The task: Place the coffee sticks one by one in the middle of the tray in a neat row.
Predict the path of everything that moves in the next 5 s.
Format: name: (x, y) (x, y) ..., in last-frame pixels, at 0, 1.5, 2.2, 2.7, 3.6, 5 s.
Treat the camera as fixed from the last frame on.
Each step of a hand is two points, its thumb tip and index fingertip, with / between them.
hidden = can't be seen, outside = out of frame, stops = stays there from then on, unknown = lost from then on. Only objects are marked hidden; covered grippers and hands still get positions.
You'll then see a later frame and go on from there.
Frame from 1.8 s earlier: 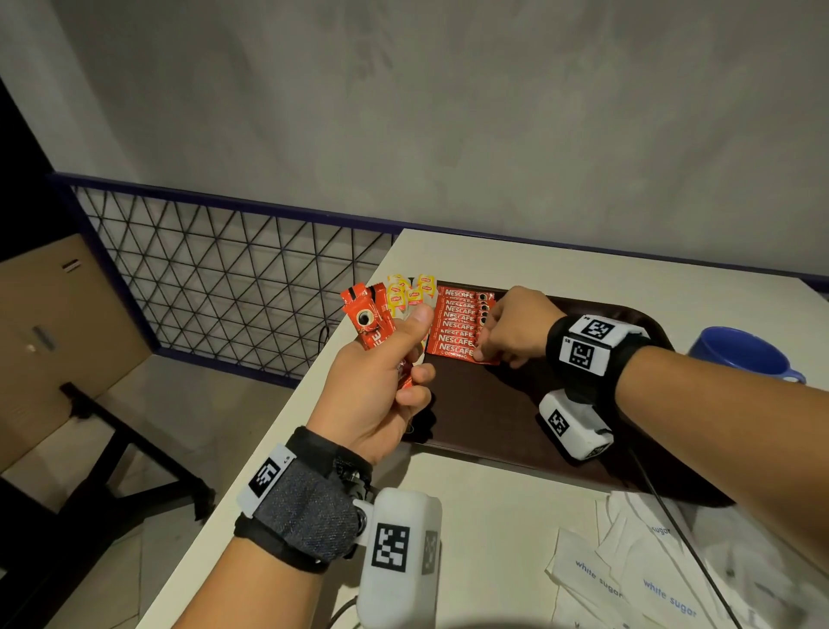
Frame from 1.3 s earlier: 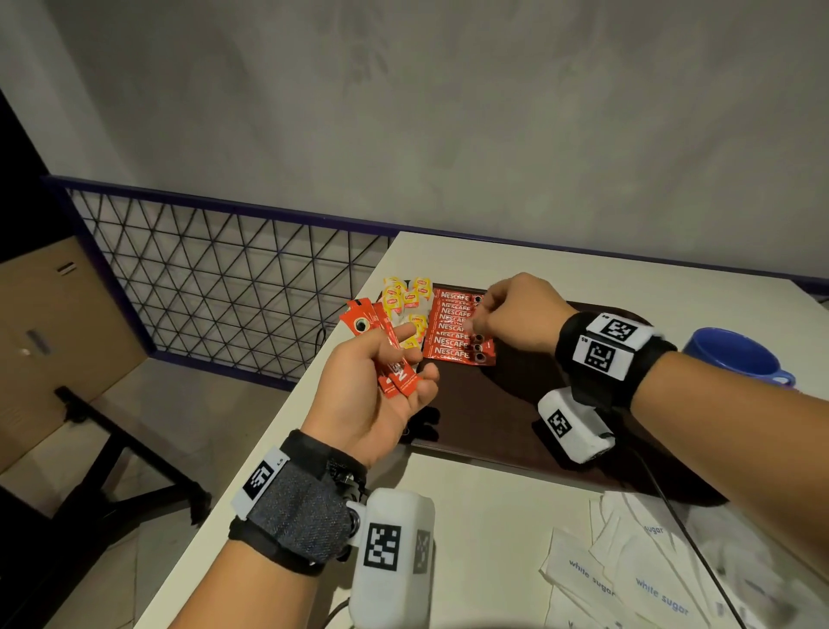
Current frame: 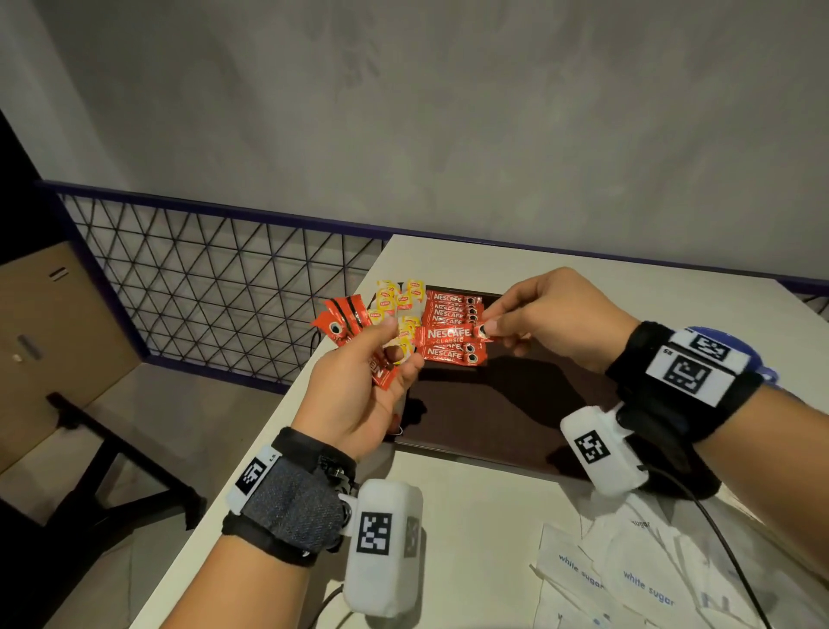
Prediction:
bunch of red coffee sticks: (352, 327) (362, 341) (441, 354) (394, 322) (351, 338) (411, 326)
red Nescafe coffee stick: (451, 335) (449, 364) hidden hidden (447, 361) (447, 361)
red Nescafe coffee stick: hidden hidden hidden (468, 354) (448, 366) hidden
left hand: (396, 319)/(402, 325) (393, 329)/(403, 317) (476, 369)/(489, 354) (437, 336)/(443, 333) (369, 325)/(379, 323) (426, 348)/(443, 333)
right hand: (489, 326)/(491, 325) (475, 363)/(483, 357) (466, 338)/(465, 307) (496, 361)/(498, 354) (476, 361)/(474, 359) (433, 271)/(442, 286)

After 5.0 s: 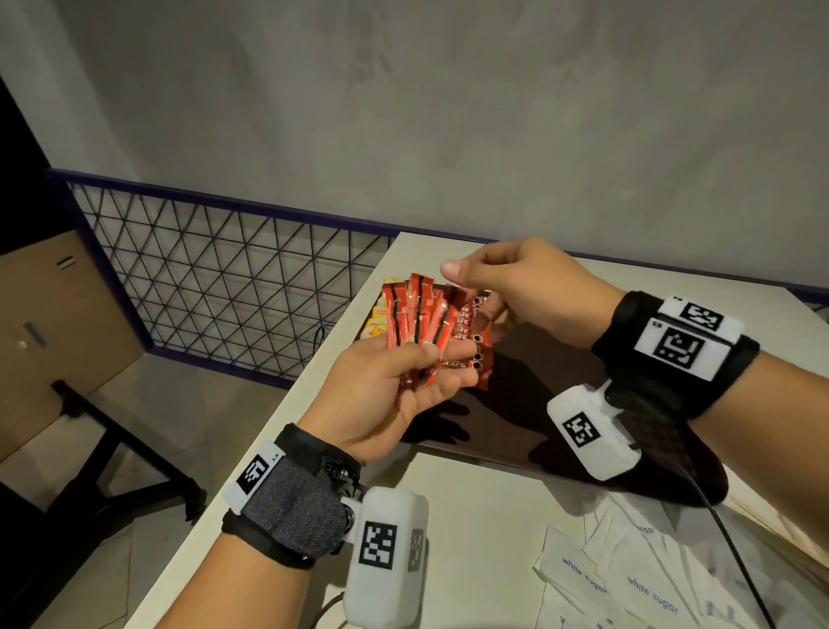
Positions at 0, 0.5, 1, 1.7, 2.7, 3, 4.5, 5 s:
bunch of red coffee sticks: (420, 324) (386, 315) (389, 318) (362, 315) (360, 313) (368, 320) hidden hidden
red Nescafe coffee stick: hidden (456, 334) (471, 329) (465, 373) (449, 383) stops
red Nescafe coffee stick: hidden hidden hidden hidden hidden hidden (453, 333) (452, 387)
left hand: (434, 347)/(451, 332) (416, 320)/(429, 317) (445, 352)/(410, 343) (397, 316)/(396, 323) (399, 320)/(396, 325) (403, 330)/(404, 327) (412, 337)/(383, 329) (383, 313)/(383, 326)
right hand: (443, 269)/(451, 284) (490, 332)/(491, 315) (500, 319)/(491, 299) (494, 375)/(489, 368) (474, 387)/(485, 378) (474, 381)/(487, 373) (492, 341)/(492, 330) (477, 382)/(480, 381)

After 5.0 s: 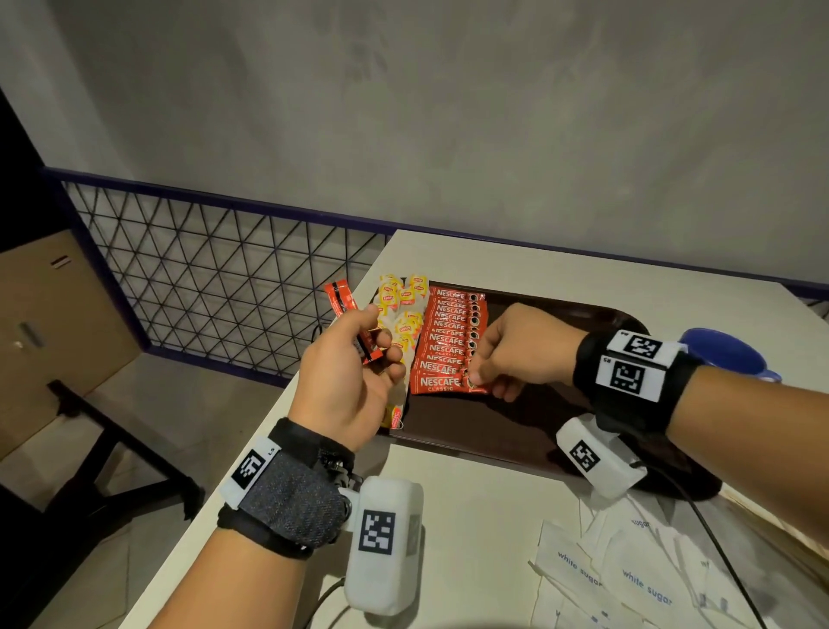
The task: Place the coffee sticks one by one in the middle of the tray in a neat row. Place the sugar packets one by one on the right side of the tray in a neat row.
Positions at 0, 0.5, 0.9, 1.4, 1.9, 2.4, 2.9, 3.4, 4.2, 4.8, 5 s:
red Nescafe coffee stick: (354, 320) (356, 320) (356, 321) (451, 327) (452, 328) (447, 332) (456, 396) (447, 400) (454, 410) stops
left hand: (378, 310)/(378, 323) (380, 311)/(378, 323) (380, 315)/(379, 323) (430, 348)/(443, 328) (428, 329)/(426, 312) (415, 332)/(395, 298) (389, 321)/(383, 305) (388, 324)/(383, 309) (392, 321)/(386, 303) (663, 573)/(669, 542) (687, 628)/(689, 546)
right hand: (473, 379)/(476, 378) (470, 392)/(481, 385) (472, 391)/(484, 383) (455, 285)/(455, 277) (486, 352)/(480, 330) (489, 338)/(485, 319) (484, 392)/(482, 388) (480, 408)/(481, 397) (484, 373)/(496, 374) (801, 601)/(799, 584) outside/(760, 545)

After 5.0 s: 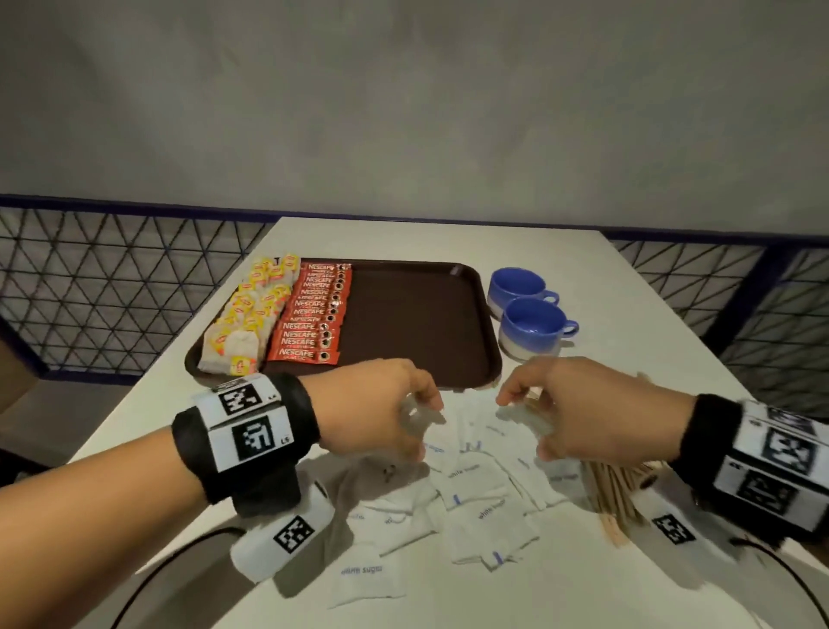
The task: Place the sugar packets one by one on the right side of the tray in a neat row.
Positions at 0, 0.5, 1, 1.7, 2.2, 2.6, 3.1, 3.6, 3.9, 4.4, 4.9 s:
bunch of white sugar packets: (464, 434) (461, 436) (466, 441) (458, 374) (401, 371) (324, 365) (258, 396) (281, 399) (336, 381) (357, 361) (355, 356)
small bunch of white sugar packets: (399, 499) (399, 499) (399, 499) (399, 499) (399, 499) (399, 499) (389, 492) (408, 390) (388, 369) hidden hidden
left hand: (429, 456)/(446, 409) (432, 457)/(437, 406) (434, 433)/(429, 415) (426, 375)/(422, 361) (424, 362)/(412, 341) (321, 346)/(345, 339) (258, 387)/(281, 368) (281, 404)/(292, 370) (341, 388)/(367, 349) (370, 354)/(384, 318) (375, 348)/(377, 318)
right hand: (530, 453)/(491, 398) (550, 491)/(452, 409) (502, 463)/(482, 428) (473, 387)/(462, 334) (409, 373)/(392, 348) (364, 411)/(356, 340) (406, 528)/(358, 472) (407, 397)/(371, 371) (398, 370)/(378, 330) (387, 347)/(372, 306) (391, 341)/(381, 323)

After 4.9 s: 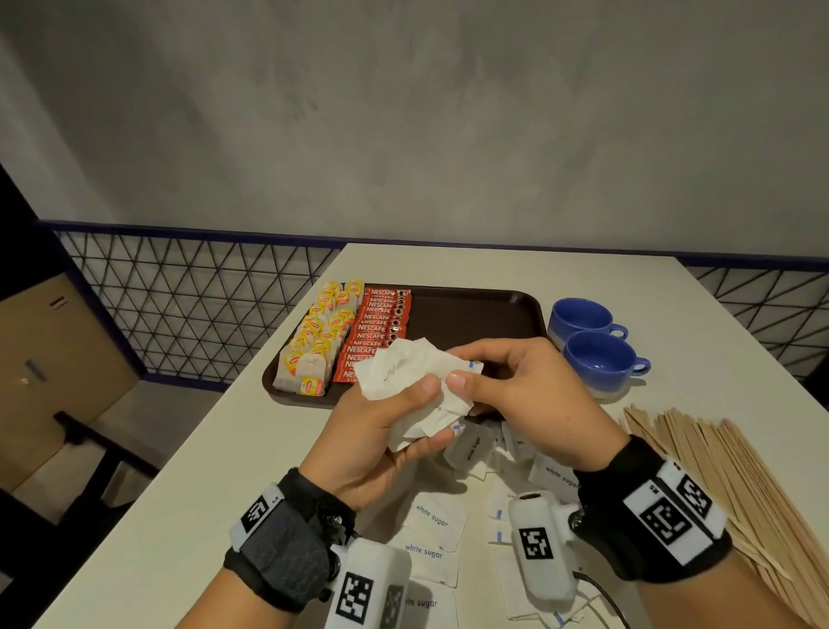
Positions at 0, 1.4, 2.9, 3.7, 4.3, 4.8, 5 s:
bunch of white sugar packets: (414, 386) (408, 362) (345, 326) (347, 330) (334, 327) (333, 326) (342, 330)
white sugar packet: hidden (454, 362) (429, 290) (416, 283) (401, 275) stops
white sugar packet: hidden hidden hidden hidden (400, 331) (401, 309) (431, 270)
left hand: (435, 381)/(437, 351) (453, 383)/(446, 342) (366, 332)/(367, 307) (375, 340)/(372, 305) (355, 325)/(354, 304) (371, 339)/(359, 306) (372, 338)/(375, 317)
right hand: (450, 374)/(440, 357) (468, 368)/(473, 357) (438, 287)/(447, 285) (367, 320)/(375, 312) (410, 331)/(407, 319) (403, 292)/(407, 296) (439, 263)/(442, 264)

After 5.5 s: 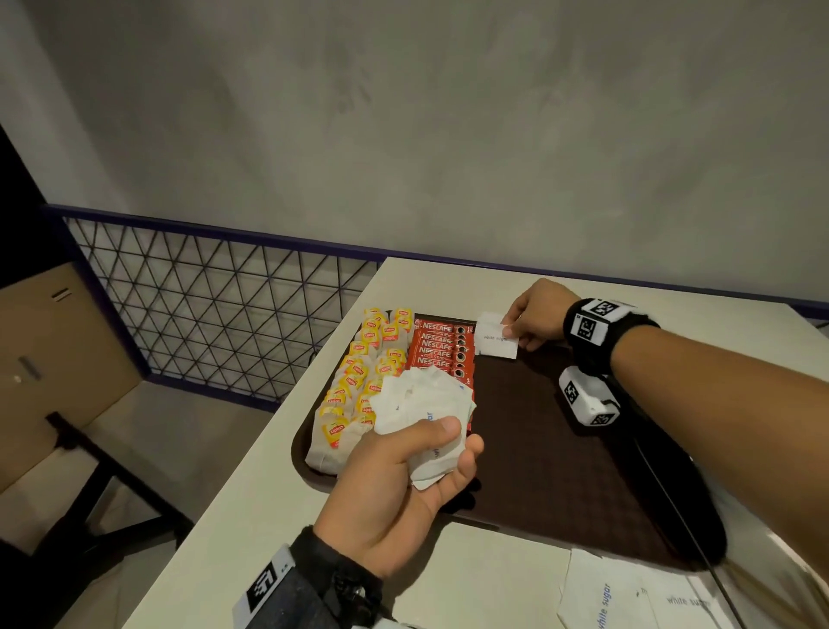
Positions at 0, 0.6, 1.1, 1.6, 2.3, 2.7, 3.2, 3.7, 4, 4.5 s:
bunch of white sugar packets: (424, 415) (415, 413) (431, 411) (416, 407) (405, 406) (405, 412) (406, 413) (404, 411) stops
white sugar packet: hidden hidden hidden (502, 435) (499, 418) (515, 327) (496, 352) (496, 348) (497, 357) (496, 357)
left hand: (463, 432)/(462, 393) (435, 430)/(436, 375) (466, 432)/(465, 380) (452, 408)/(449, 370) (465, 429)/(446, 380) (447, 419)/(445, 392) (448, 419)/(444, 386) (445, 416)/(438, 380) stops
right hand: (504, 335)/(508, 332) (510, 321)/(519, 316) (472, 345)/(476, 339) (516, 454)/(497, 418) (513, 415)/(517, 410) (528, 332)/(532, 323) (508, 355)/(515, 348) (508, 341)/(518, 334) (477, 343)/(477, 345) (484, 353)/(486, 357)

